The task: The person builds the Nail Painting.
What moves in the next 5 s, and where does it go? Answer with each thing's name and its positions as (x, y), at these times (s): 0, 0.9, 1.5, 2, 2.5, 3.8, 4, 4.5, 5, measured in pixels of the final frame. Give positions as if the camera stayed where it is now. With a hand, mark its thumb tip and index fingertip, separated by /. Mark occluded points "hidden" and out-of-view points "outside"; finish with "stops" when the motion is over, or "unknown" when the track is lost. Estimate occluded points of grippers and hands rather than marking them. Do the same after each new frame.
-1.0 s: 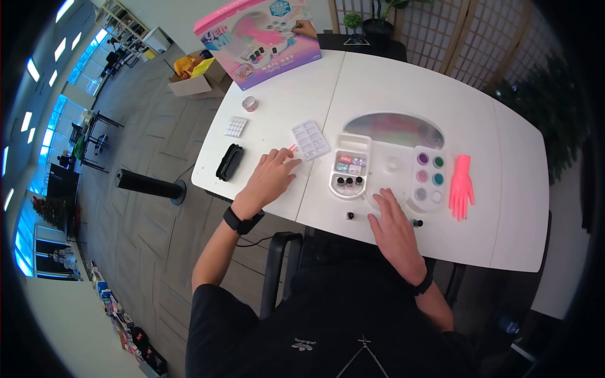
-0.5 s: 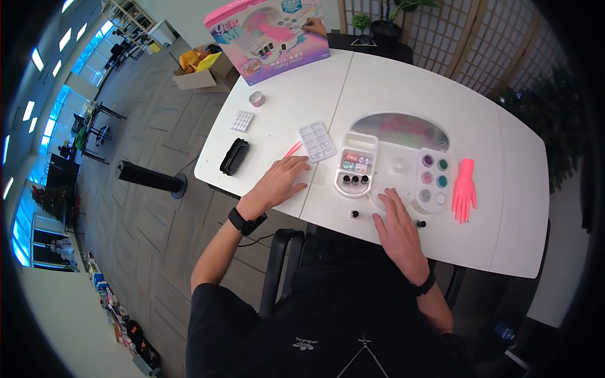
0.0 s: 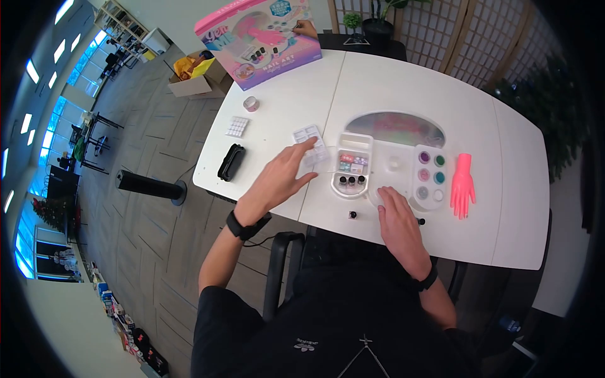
pink plastic tweezers: (287, 153) (287, 153) (281, 157) (345, 169) (374, 177) (358, 145) stops
small clear plastic lid: (322, 162) (354, 162) stops
left hand: (315, 176)/(314, 138) (343, 176)/(349, 151) (278, 162)/(274, 156) (335, 174)/(335, 165) (356, 185)/(363, 177) (343, 144)/(347, 145) (340, 146)/(348, 146) (339, 140)/(347, 140) (311, 169)/(304, 125)
right hand: (381, 208)/(383, 191) (385, 200)/(372, 173) (385, 200)/(375, 172) (372, 186)/(375, 179) (377, 183)/(380, 185) (377, 197)/(380, 185) stops

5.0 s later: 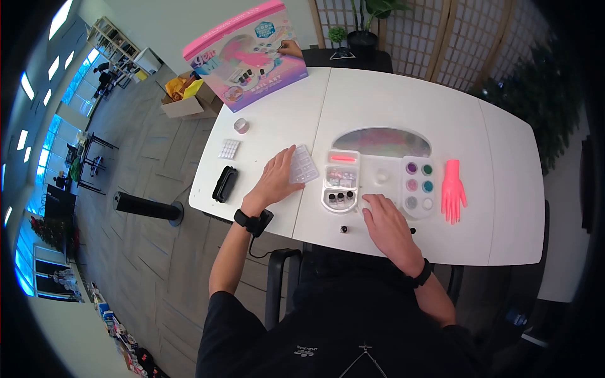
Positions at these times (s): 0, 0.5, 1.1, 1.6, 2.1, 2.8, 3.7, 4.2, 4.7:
white compartment tray of nail tips: (302, 164) (302, 156) (360, 182) (340, 145) stops
pink model hand: (453, 191) (453, 191) (453, 191) (453, 191) (453, 191) (450, 191) (387, 177) (383, 182) (382, 182)
left hand: (302, 187)/(292, 144) (306, 183)/(291, 133) (344, 186)/(345, 166) (329, 147)/(326, 139) (334, 153)/(323, 129) (326, 145)/(311, 115) (382, 163)/(376, 168) (378, 167)/(369, 174) (309, 152)/(308, 147)
right hand: (366, 212)/(367, 200) (365, 207)/(368, 194) (369, 205)/(370, 189) (366, 226)/(368, 205) (364, 229)/(367, 210) (454, 187)/(460, 181) (392, 169)/(398, 165) (390, 169)/(400, 174) (407, 165)/(411, 168)

